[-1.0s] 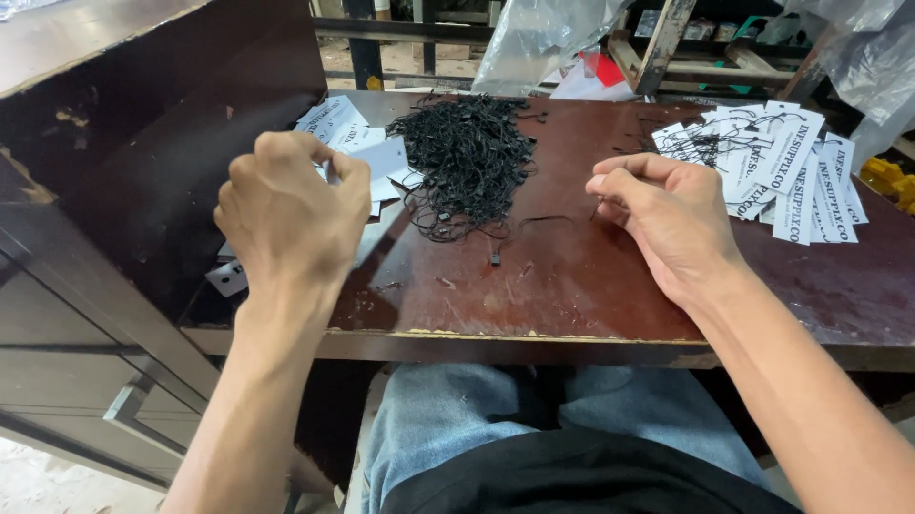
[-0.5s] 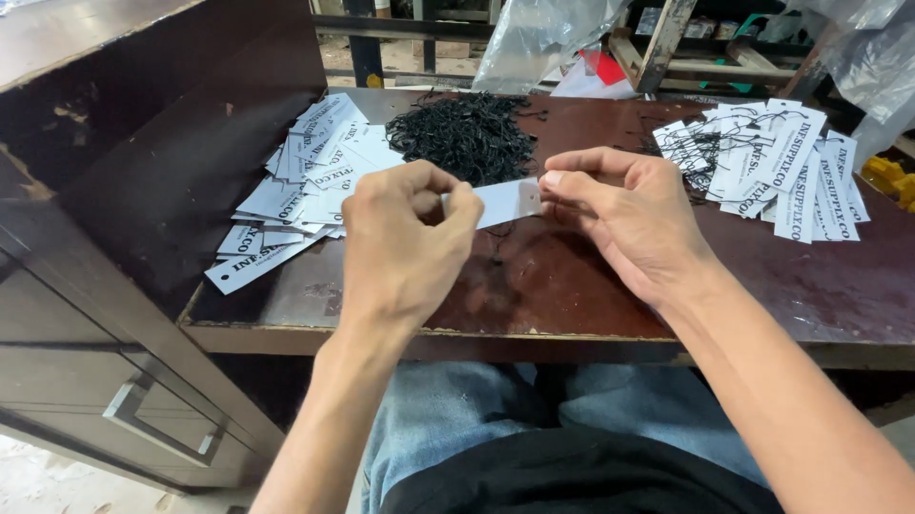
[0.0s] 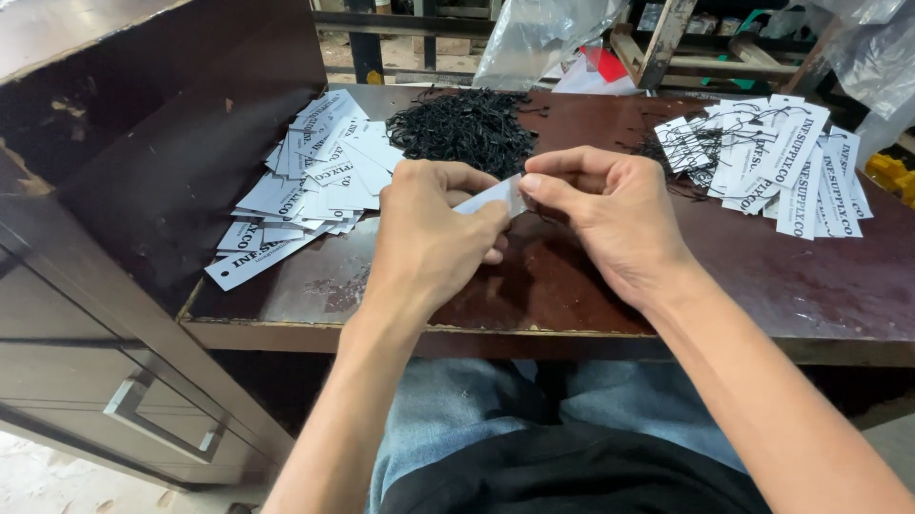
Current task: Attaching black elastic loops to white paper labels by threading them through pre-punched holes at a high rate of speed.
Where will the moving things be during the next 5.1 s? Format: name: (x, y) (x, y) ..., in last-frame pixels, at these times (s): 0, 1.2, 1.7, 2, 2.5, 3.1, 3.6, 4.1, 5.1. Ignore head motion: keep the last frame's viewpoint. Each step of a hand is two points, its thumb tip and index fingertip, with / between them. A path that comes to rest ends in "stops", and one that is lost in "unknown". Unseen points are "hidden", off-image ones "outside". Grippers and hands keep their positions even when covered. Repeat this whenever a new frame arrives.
white printed paper label: (489, 201) (523, 188) (516, 199) (498, 225) (482, 235) (504, 250) (476, 227) (477, 188) (528, 148)
black elastic loop: (530, 208) (540, 217) (540, 218) (540, 216) (534, 219) (530, 213) (505, 206) (447, 151) (506, 112)
left hand: (498, 203)/(514, 207) (538, 201)/(526, 200) (514, 181)/(533, 195) (533, 183)/(532, 186) (527, 193)/(522, 198) (519, 193)/(514, 200) (478, 177)/(484, 168) (438, 168)/(455, 167) (318, 197)/(327, 185)
right hand: (521, 186)/(526, 167) (527, 189)/(536, 169) (519, 190)/(529, 176) (519, 190)/(532, 179) (513, 198)/(522, 183) (518, 198)/(524, 184) (511, 192)/(515, 191) (482, 243)/(484, 219) (523, 192)/(534, 190)

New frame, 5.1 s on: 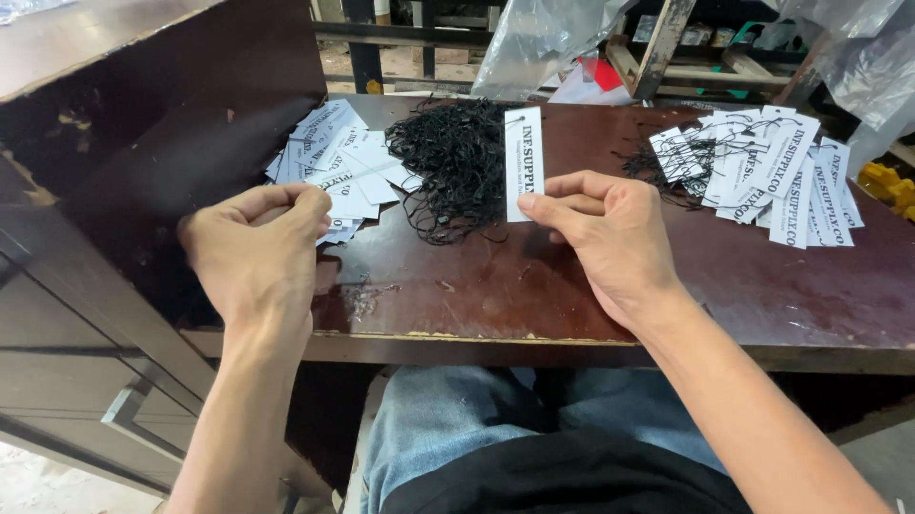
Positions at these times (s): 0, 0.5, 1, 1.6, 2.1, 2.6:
white printed paper label: (525, 163) (587, 118) (794, 137) (784, 153) stops
left hand: (318, 208)/(327, 196) (344, 189)/(344, 190) (349, 199)/(357, 207) (402, 192)/(419, 194) (459, 192)/(468, 185) (493, 210)/(487, 215)
right hand: (520, 202)/(531, 200) (583, 177)/(582, 164) (807, 181)/(781, 175) (642, 156)/(651, 167) (525, 200)/(525, 193) (529, 189)/(526, 205)

